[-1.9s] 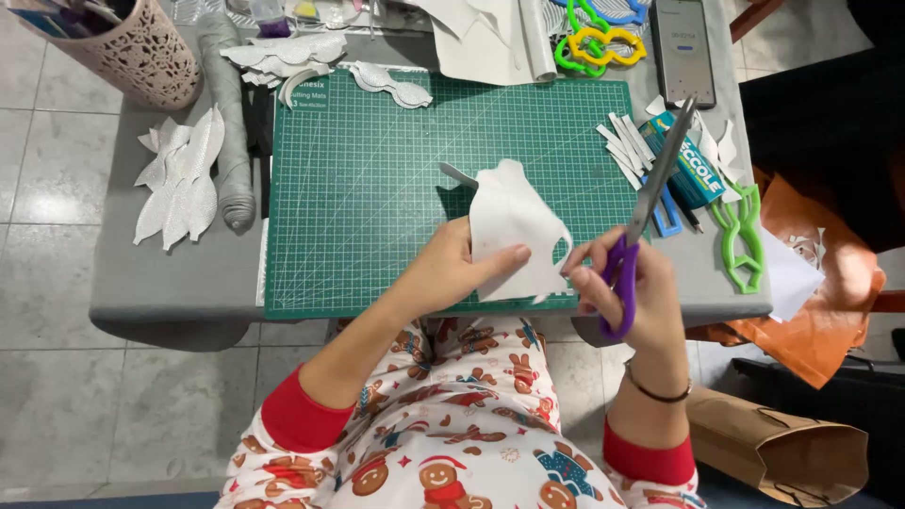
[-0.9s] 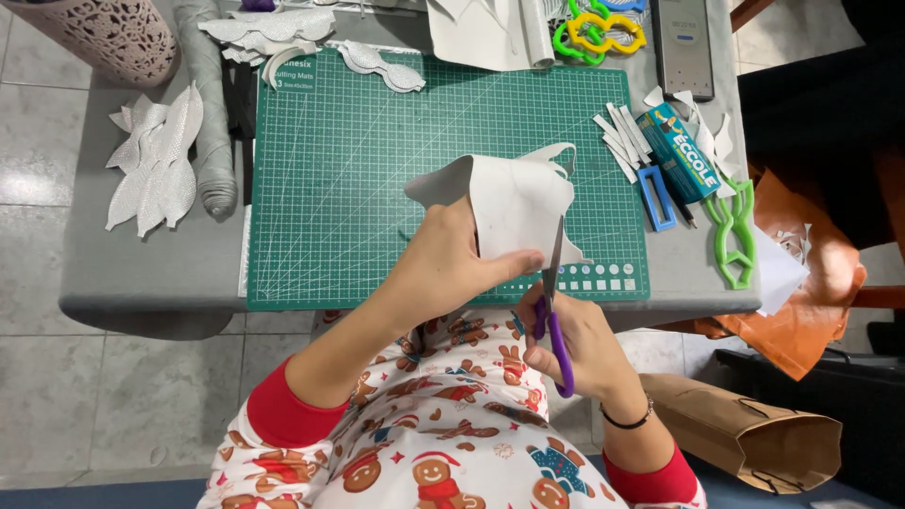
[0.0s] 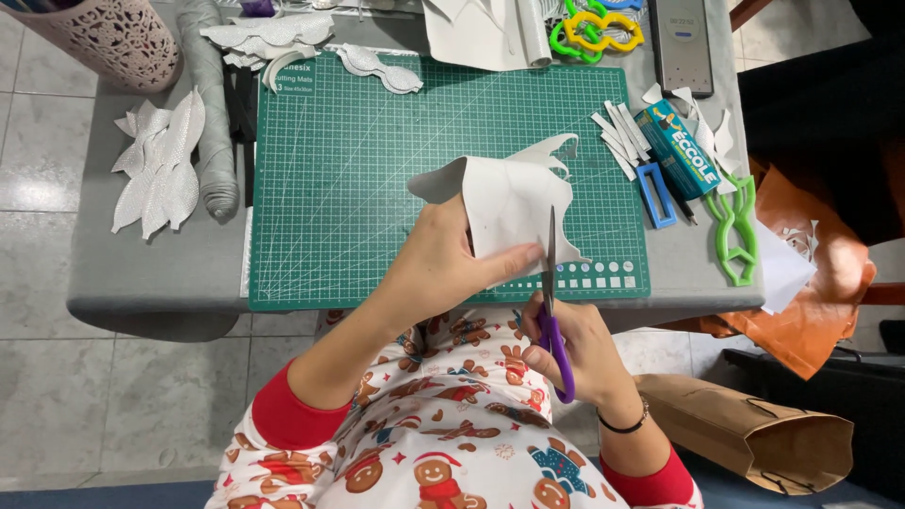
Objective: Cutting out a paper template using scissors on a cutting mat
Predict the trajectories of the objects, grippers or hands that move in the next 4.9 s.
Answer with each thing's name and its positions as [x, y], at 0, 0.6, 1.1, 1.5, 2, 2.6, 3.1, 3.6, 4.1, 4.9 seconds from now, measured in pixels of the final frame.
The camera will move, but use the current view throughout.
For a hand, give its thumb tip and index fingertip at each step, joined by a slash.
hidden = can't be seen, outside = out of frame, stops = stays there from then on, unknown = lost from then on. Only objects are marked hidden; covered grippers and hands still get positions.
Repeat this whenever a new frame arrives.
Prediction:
white template sheet: [512, 209] [507, 207] [501, 204] [501, 201] [507, 204] [514, 207] [513, 206] [518, 205] [526, 201] [534, 203]
left hand: [537, 247]/[505, 223] [542, 251]/[498, 210] [548, 251]/[500, 205] [541, 253]/[495, 205] [538, 263]/[503, 218] [540, 264]/[511, 217] [532, 264]/[509, 215] [543, 257]/[516, 211] [535, 259]/[522, 182] [533, 265]/[539, 175]
right hand: [517, 356]/[532, 337] [520, 349]/[513, 332] [519, 338]/[509, 324] [520, 344]/[517, 333] [530, 348]/[522, 329] [539, 360]/[527, 333] [541, 358]/[537, 344] [541, 359]/[532, 337] [553, 364]/[540, 338] [554, 366]/[556, 341]

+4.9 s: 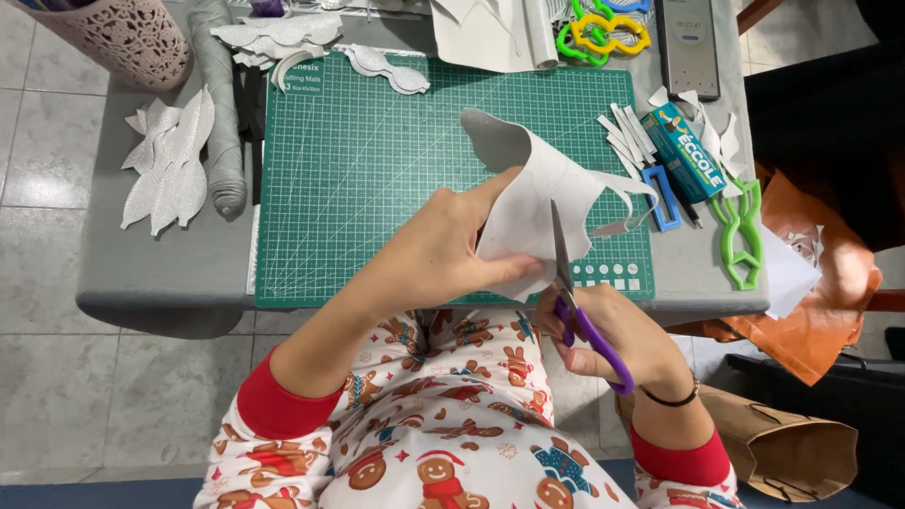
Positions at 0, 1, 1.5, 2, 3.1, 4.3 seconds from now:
white template sheet: [542, 202] [540, 208] [534, 209] [534, 205] [528, 218] [530, 201]
left hand: [540, 265]/[547, 175] [533, 276]/[552, 186] [527, 245]/[544, 187] [525, 254]/[521, 185] [551, 230]/[525, 212] [566, 241]/[528, 208]
right hand: [559, 365]/[561, 341] [562, 364]/[581, 342] [550, 355]/[572, 343] [527, 344]/[536, 340] [524, 338]/[540, 346] [502, 331]/[493, 318]

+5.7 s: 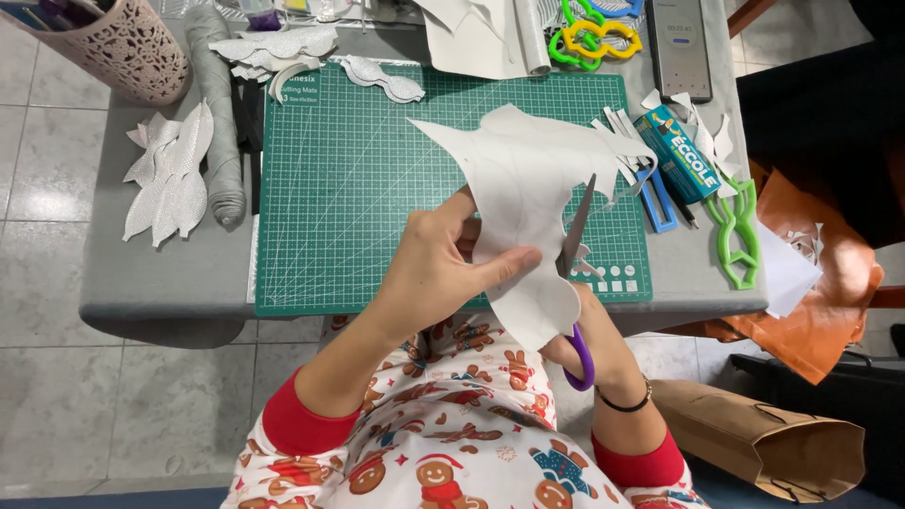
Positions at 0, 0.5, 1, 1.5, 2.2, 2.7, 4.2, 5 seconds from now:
purple-handled scissors: [566, 276] [562, 278] [556, 281] [556, 280] [556, 284] [560, 287] [553, 279] [547, 282]
white template sheet: [526, 198] [524, 195] [530, 192] [535, 189] [532, 207] [536, 211] [531, 210] [522, 222]
left hand: [540, 255]/[509, 227] [535, 251]/[508, 217] [537, 241]/[525, 178] [528, 253]/[523, 178] [529, 250]/[535, 164] [528, 253]/[538, 165] [512, 246]/[511, 167] [506, 250]/[511, 168]
right hand: [533, 348]/[535, 342] [527, 345]/[533, 352] [522, 335]/[519, 336] [535, 335]/[546, 325] [534, 346]/[542, 331] [546, 347]/[562, 338] [523, 344]/[535, 343] [507, 340]/[524, 343]

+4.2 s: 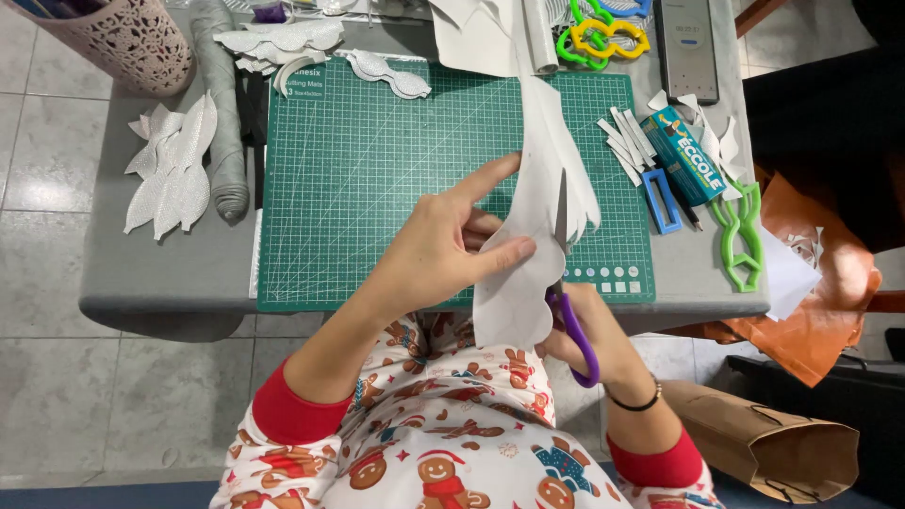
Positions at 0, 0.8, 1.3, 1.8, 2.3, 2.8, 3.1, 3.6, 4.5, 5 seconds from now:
purple-handled scissors: [559, 279] [553, 282] [551, 281] [550, 294] [553, 290] [523, 270] [529, 266] [529, 265] [545, 257] [550, 257]
white template sheet: [539, 209] [530, 221] [518, 248] [507, 242] [495, 230] [496, 195] [493, 199] [490, 200] [526, 164] [525, 159]
left hand: [519, 245]/[520, 165] [514, 249]/[520, 166] [512, 258]/[561, 176] [490, 260]/[550, 188] [484, 123]/[523, 133] [537, 238]/[513, 195] [525, 225]/[510, 218] [523, 239]/[513, 222] [512, 218]/[498, 227] [509, 220]/[495, 222]
right hand: [527, 343]/[539, 343] [512, 339]/[528, 342] [540, 337]/[562, 329] [549, 360]/[563, 344] [537, 353]/[549, 342] [481, 320]/[493, 319] [493, 322]/[498, 309] [500, 317]/[505, 311] [527, 328]/[522, 309] [537, 324]/[548, 306]

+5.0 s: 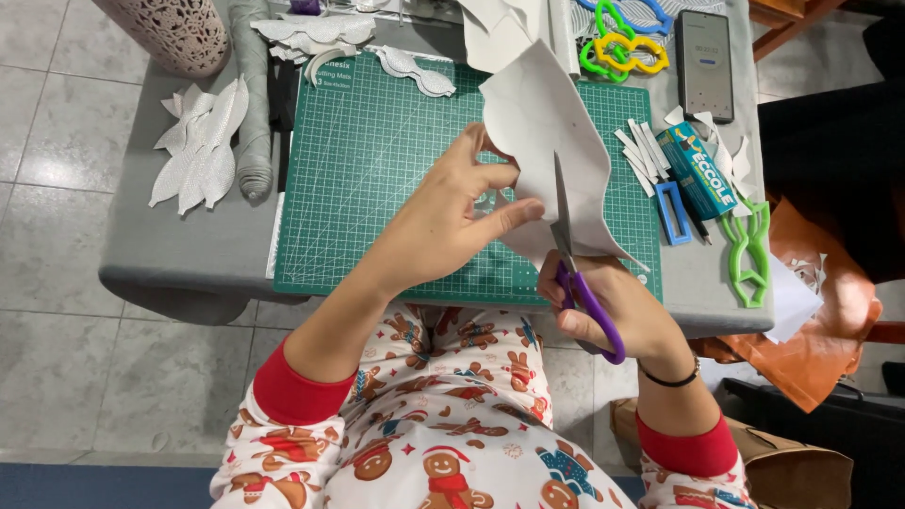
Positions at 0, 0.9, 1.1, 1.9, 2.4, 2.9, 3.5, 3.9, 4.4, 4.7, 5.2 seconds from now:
purple-handled scissors: [567, 257] [576, 263] [571, 262] [554, 263] [553, 261] [549, 262] [552, 259] [554, 263] stops
white template sheet: [554, 158] [566, 158] [560, 163] [548, 167] [557, 162] [567, 159] [568, 160] [576, 169] [582, 172] [590, 181] [600, 188]
left hand: [535, 215]/[519, 218] [551, 214]/[548, 210] [554, 215]/[519, 241] [543, 216]/[515, 240] [565, 223]/[524, 257] [547, 203]/[538, 221] [545, 210]/[546, 217] [558, 217]/[552, 226] [549, 211]/[546, 228] [552, 215]/[553, 233] [551, 211]/[551, 234]
right hand: [552, 321]/[562, 307] [555, 323]/[578, 314] [544, 323]/[552, 310] [529, 314]/[517, 308] [525, 312]/[515, 296] [520, 313]/[516, 306] [525, 310]/[517, 304] [525, 314]/[515, 300] [528, 318]/[527, 314] [533, 324]/[523, 302] [532, 327]/[534, 314]

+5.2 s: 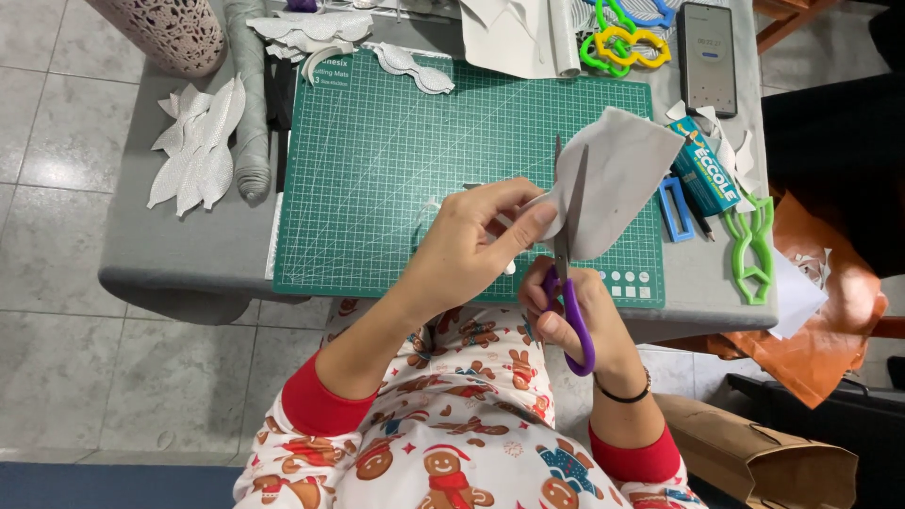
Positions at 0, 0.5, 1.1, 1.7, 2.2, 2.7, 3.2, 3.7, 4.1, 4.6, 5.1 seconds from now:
white template sheet: [601, 187] [608, 196] [615, 208] [614, 208] [603, 192] [594, 194] [591, 192] [590, 193] [583, 182] [580, 186] [583, 194]
left hand: [551, 209]/[552, 233] [558, 213]/[557, 234] [564, 214]/[565, 237] [559, 214]/[558, 239] [561, 205]/[562, 213] [555, 214]/[558, 224] [554, 213]/[559, 220] [564, 184]/[560, 201] [553, 201]/[550, 213] [560, 206]/[561, 218] [555, 212]/[557, 228]
right hand: [532, 327]/[534, 313] [538, 325]/[542, 313] [545, 336]/[542, 309] [545, 328]/[561, 315] [530, 321]/[541, 314] [516, 321]/[518, 310] [516, 305]/[523, 307] [519, 306]/[525, 308] [522, 303]/[515, 302] [526, 301]/[517, 308] [535, 306]/[518, 295]

